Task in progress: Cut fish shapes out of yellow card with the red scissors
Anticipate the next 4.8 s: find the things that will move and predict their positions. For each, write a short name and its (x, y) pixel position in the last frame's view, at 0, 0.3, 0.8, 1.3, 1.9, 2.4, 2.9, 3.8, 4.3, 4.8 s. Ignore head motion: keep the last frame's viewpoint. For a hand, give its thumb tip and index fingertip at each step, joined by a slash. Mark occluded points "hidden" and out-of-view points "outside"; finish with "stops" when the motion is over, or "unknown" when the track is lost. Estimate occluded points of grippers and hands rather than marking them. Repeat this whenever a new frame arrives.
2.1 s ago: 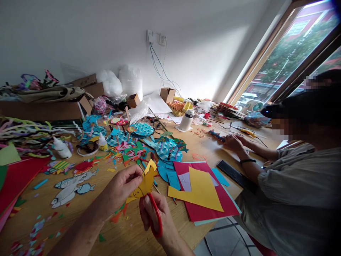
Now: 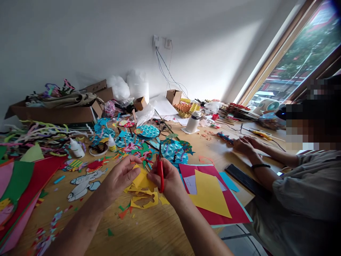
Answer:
red scissors: (161, 168) (154, 164) (156, 157) (147, 186) (147, 187) (147, 187) (149, 189) (149, 197) (150, 196) (152, 195)
yellow card fish: (140, 178) (133, 171) (130, 166) (131, 162) (133, 163) (134, 163) (134, 164) (130, 172) (133, 175) (135, 175)
left hand: (143, 171)/(142, 166) (141, 171)/(138, 175) (137, 165)/(136, 168) (137, 159)/(137, 161) (139, 160)/(137, 163) (141, 161)/(141, 164) (142, 162)/(141, 163) (137, 169)/(137, 173) (139, 172)/(138, 177) (141, 173)/(140, 176)
right hand: (145, 175)/(153, 170) (138, 172)/(149, 167) (141, 163)/(147, 161) (138, 174)/(140, 184) (136, 174)/(142, 187) (138, 174)/(142, 187) (139, 177)/(143, 189) (140, 188)/(148, 203) (142, 188)/(146, 202) (143, 188)/(147, 203)

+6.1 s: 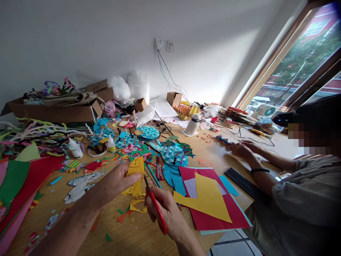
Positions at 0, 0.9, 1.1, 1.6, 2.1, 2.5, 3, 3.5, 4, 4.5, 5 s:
left hand: (146, 175)/(147, 181) (147, 175)/(150, 179) (148, 175)/(150, 178) (146, 174)/(147, 177) (146, 173)/(145, 178) (146, 173)/(145, 178) (145, 173)/(146, 177) (145, 173)/(146, 177) (146, 173)/(148, 176) (148, 174)/(150, 177) (148, 174)/(153, 175)

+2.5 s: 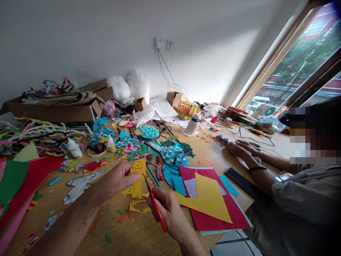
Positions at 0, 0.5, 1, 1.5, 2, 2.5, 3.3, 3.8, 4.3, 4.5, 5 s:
yellow card fish: (137, 176) (137, 177) (137, 177) (138, 177) (139, 178) (139, 178) (142, 181) stops
left hand: (146, 174)/(145, 178) (145, 173)/(146, 178) (145, 173)/(146, 178) (146, 173)/(148, 177) (148, 174)/(150, 178) (148, 175)/(153, 175) (149, 178)/(155, 179) (147, 173)/(151, 175) (148, 173)/(150, 174) (146, 172)/(147, 175) (148, 172)/(147, 177)

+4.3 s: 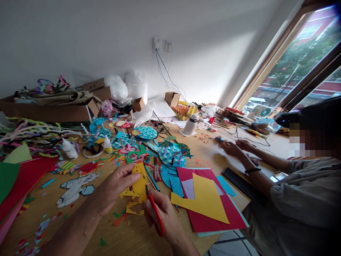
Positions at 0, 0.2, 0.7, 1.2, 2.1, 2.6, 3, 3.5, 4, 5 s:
yellow card fish: (139, 183) (138, 183) (140, 182) (141, 183) (141, 185) (142, 187) (142, 187) (142, 188) (142, 188) (144, 192)
left hand: (144, 174)/(147, 175) (143, 174)/(144, 177) (145, 173)/(143, 179) (147, 174)/(145, 181) (147, 175)/(148, 179) (149, 177)/(148, 182) (149, 177)/(149, 181) (149, 176)/(148, 180) (150, 177)/(147, 183) (152, 180)/(147, 189)

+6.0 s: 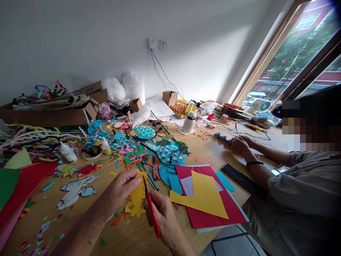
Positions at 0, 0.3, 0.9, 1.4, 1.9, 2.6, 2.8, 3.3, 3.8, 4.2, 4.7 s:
red scissors: (151, 205) (151, 205) (150, 206) (151, 207) (153, 207) (152, 210) (153, 209) (153, 209) (153, 210) stops
yellow card fish: (137, 194) (137, 197) (132, 199) (132, 200) (131, 203) (126, 206) (125, 206) (125, 205) (124, 206) (122, 207) (118, 209)
left hand: (145, 177)/(140, 187) (146, 180)/(140, 189) (144, 183)/(141, 192) (145, 182)/(141, 191) (144, 186)/(143, 192) (142, 191)/(132, 198) (142, 190)/(133, 197) (143, 189)/(133, 195) (142, 191)/(135, 198) (141, 194)/(132, 200) (137, 198)/(127, 200)
right hand: (143, 198)/(149, 212) (143, 198)/(149, 213) (142, 201)/(151, 217) (142, 203)/(149, 217) (144, 201)/(151, 218) (145, 207)/(157, 219) (145, 208)/(157, 220) (144, 208)/(154, 221) (144, 208)/(158, 221) (146, 210)/(159, 221) (149, 213)/(160, 222)

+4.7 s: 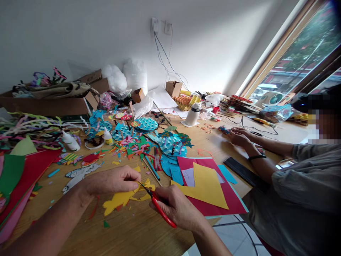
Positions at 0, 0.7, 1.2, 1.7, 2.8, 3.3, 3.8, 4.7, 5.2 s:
red scissors: (156, 201) (161, 179) (152, 171) (159, 165) (163, 162) (159, 162) (148, 183) stops
yellow card fish: (120, 198) (124, 190) (124, 188) (134, 168) (127, 162) (126, 163) (120, 162) (123, 163) (124, 164)
left hand: (139, 187)/(129, 189) (140, 177)/(134, 179) (141, 175)/(134, 178) (133, 156)/(138, 165) (141, 159)/(139, 160) (142, 160)/(141, 162) (138, 156)/(139, 159) (139, 157)/(138, 158) (140, 158)/(139, 158)
right hand: (151, 202)/(162, 211) (150, 188)/(155, 185) (137, 183)/(144, 173) (146, 167)/(153, 162) (148, 161)/(154, 159) (146, 161)/(152, 159) (141, 175)/(143, 188) (143, 176)/(143, 192) (146, 177)/(145, 192)

